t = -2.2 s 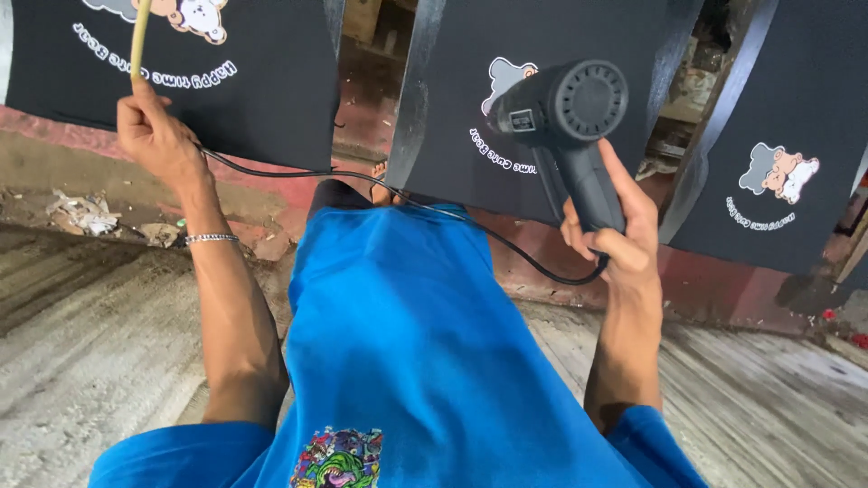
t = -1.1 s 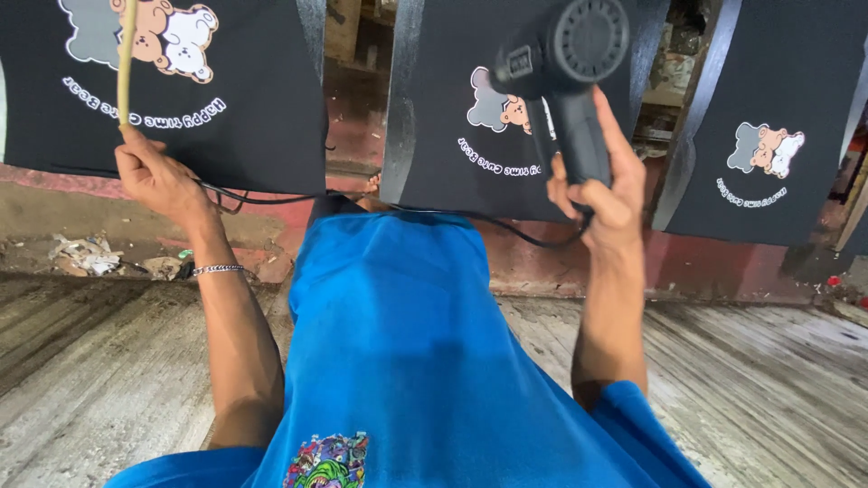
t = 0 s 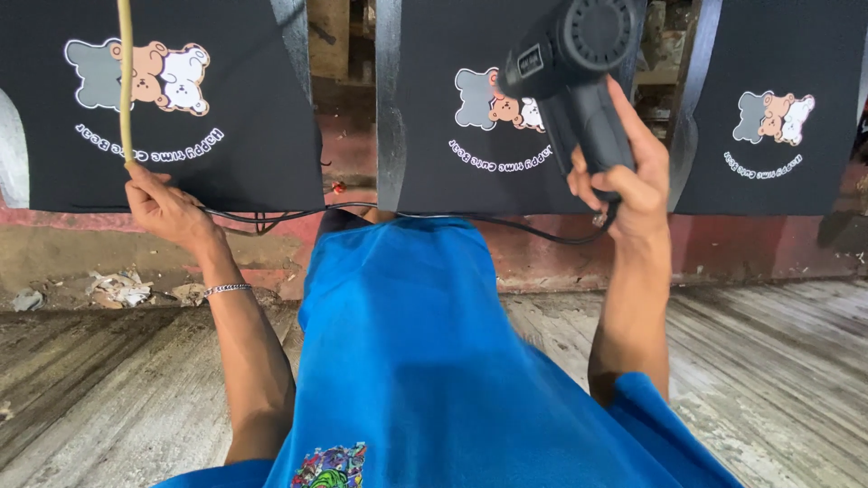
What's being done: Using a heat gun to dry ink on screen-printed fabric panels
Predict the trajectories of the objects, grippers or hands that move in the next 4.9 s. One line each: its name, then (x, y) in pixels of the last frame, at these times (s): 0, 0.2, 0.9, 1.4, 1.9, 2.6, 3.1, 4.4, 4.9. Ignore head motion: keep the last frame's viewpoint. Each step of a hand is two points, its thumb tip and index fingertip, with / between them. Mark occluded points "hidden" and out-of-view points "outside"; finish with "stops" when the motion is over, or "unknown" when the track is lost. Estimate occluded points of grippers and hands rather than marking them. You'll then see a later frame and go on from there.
black heat gun: (575, 75) (581, 57) (576, 135) (554, 190) (574, 192) (597, 189) (650, 168) (609, 132) (629, 138)
yellow power cable: (126, 81) (131, 76) (129, 79) (131, 98) (128, 106) (127, 108) (127, 99) (132, 60) (130, 35)
right hand: (592, 178)/(608, 72) (583, 174)/(607, 70) (588, 244)/(600, 141) (586, 284)/(583, 189) (597, 290)/(600, 193) (615, 291)/(630, 196) (640, 272)/(672, 182) (612, 238)/(638, 144) (621, 237)/(652, 144)

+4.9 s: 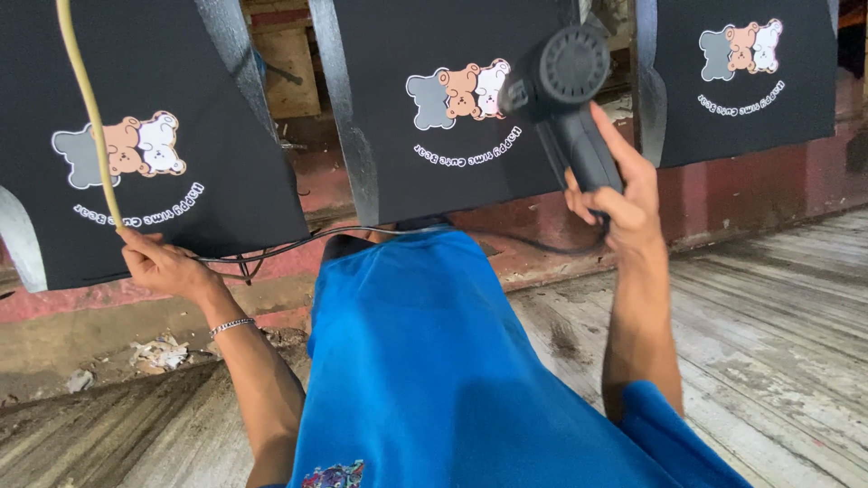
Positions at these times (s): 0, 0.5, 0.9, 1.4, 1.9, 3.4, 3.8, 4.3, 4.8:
black heat gun: (563, 98) (562, 94) (555, 58) (560, 62) (565, 35) outside outside outside outside
yellow power cable: (94, 115) (89, 93) (89, 101) (103, 105) (109, 124) outside outside outside outside
left hand: (124, 238)/(160, 249) (124, 235)/(161, 247) (122, 237)/(160, 246) (124, 232)/(162, 245) (128, 234)/(165, 248) outside outside outside outside
right hand: (581, 198)/(589, 99) (583, 194)/(593, 98) (569, 166)/(581, 68) (580, 161)/(587, 60) (583, 139)/(596, 41) (23, 300)/outside outside outside outside

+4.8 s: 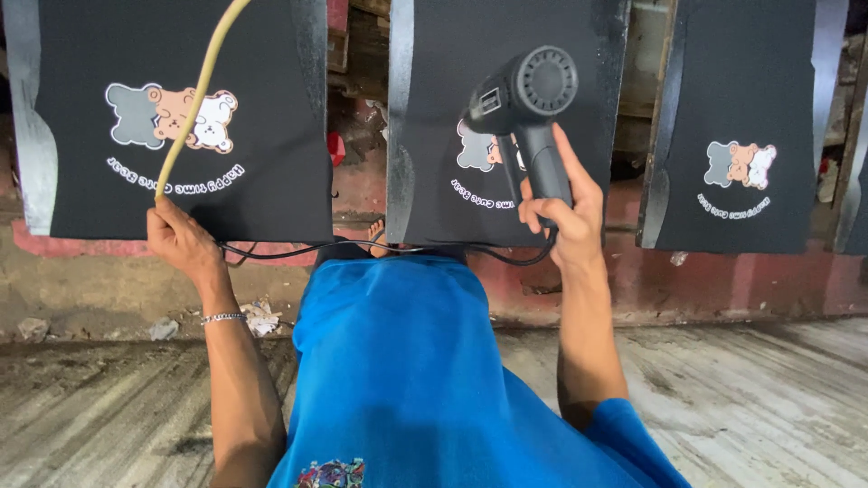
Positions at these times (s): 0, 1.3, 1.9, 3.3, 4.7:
black heat gun: (530, 111) (564, 143) (512, 200) (599, 225) (610, 173)
yellow power cable: (201, 92) (193, 86) (197, 101) (195, 13) (192, 24)
left hand: (155, 202)/(179, 233) (149, 197)/(176, 225) (156, 197)/(176, 225) (148, 193)/(170, 223) (141, 193)/(173, 208)
right hand: (536, 212)/(553, 126) (565, 237)/(589, 158) (533, 284)/(542, 201) (596, 303)/(628, 232) (596, 251)/(627, 186)

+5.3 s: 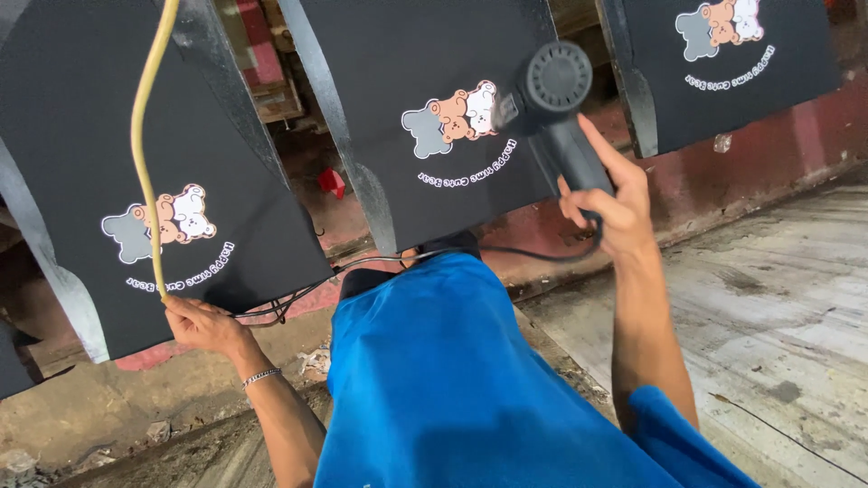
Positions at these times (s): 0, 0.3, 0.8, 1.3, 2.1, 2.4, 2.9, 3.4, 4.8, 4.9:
black heat gun: (551, 108) (560, 103) (522, 76) (538, 64) (523, 55) (300, 187) outside outside (0, 362) (10, 357)
yellow power cable: (137, 146) (135, 149) (142, 148) (147, 144) (164, 112) (148, 148) outside outside outside outside
left hand: (162, 303)/(198, 307) (163, 304)/(197, 307) (164, 299)/(198, 304) (163, 300)/(200, 306) (142, 342)/(172, 344) (44, 393)/(72, 389) outside outside outside outside
right hand: (566, 191)/(575, 114) (569, 190)/(581, 112) (548, 166)/(555, 91) (552, 151)/(564, 76) (540, 162)/(546, 69) (366, 277)/(336, 185) (68, 407)/(21, 315) (17, 448)/outside (40, 454)/(25, 357) (53, 450)/(32, 358)

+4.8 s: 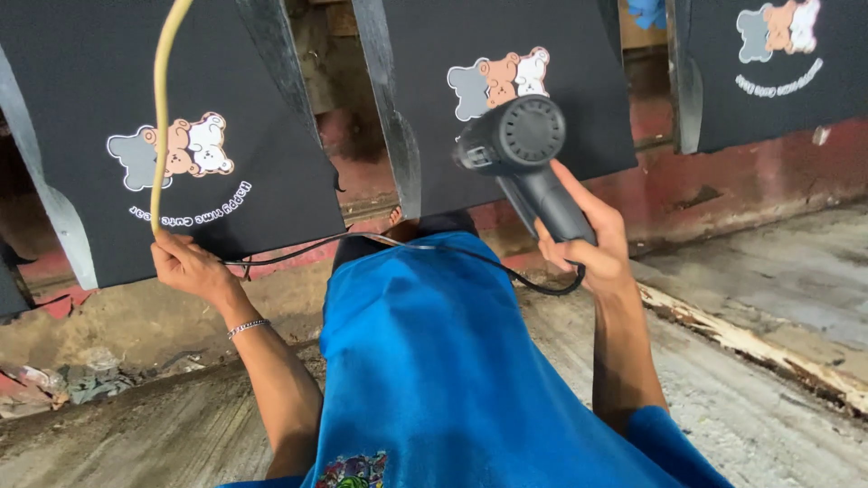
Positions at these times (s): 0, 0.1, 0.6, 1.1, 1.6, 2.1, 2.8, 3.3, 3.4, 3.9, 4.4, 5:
black heat gun: (523, 160) (532, 157) (603, 142) (650, 125) (642, 124) (531, 152) (522, 103) (495, 75) (500, 63) (496, 59) (517, 34) (540, 58)
yellow power cable: (161, 115) (157, 116) (126, 94) (132, 80) (132, 88) (140, 133) (157, 149) (154, 152) (154, 152) (157, 147) stops
right hand: (556, 252)/(558, 156) (563, 251)/(565, 158) (607, 242)/(632, 150) (646, 227)/(675, 138) (651, 221)/(674, 131) (565, 245)/(562, 151) (553, 200)/(550, 99) (532, 177)/(527, 76) (532, 169)/(530, 67) (535, 160)/(528, 58) (541, 138)/(546, 36) (568, 159)/(572, 61)

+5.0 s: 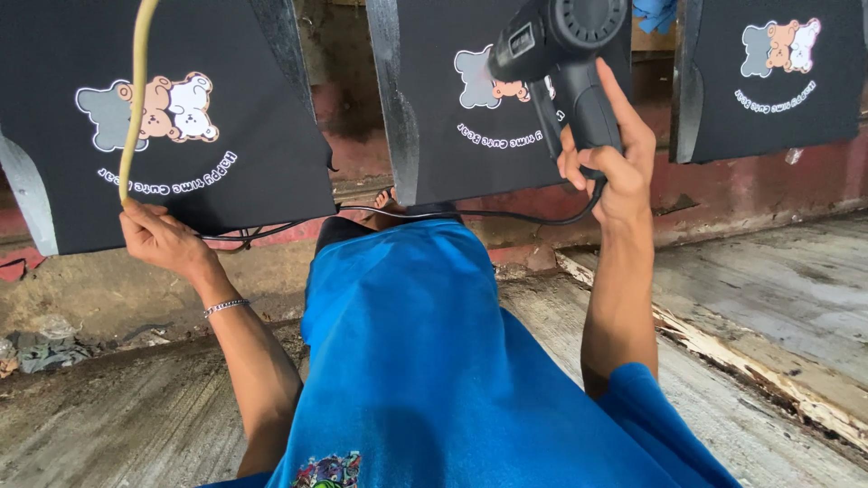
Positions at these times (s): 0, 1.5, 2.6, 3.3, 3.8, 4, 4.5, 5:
black heat gun: (567, 54) (633, 78) (636, 52) (644, 35) (563, 76) (432, 103) (68, 192) (21, 223)
yellow power cable: (138, 100) (163, 114) (169, 131) (176, 132) (193, 150) (237, 26) outside outside
left hand: (124, 207)/(163, 219) (154, 209)/(189, 220) (174, 199)/(209, 211) (176, 201)/(209, 212) (157, 236)/(187, 252) (70, 270)/(110, 287) outside outside
right hand: (584, 162)/(599, 61) (632, 183)/(658, 87) (660, 153)/(672, 55) (670, 137)/(679, 37) (615, 180)/(606, 80) (495, 206)/(472, 110) (157, 301)/(101, 199) (74, 338)/(45, 229)

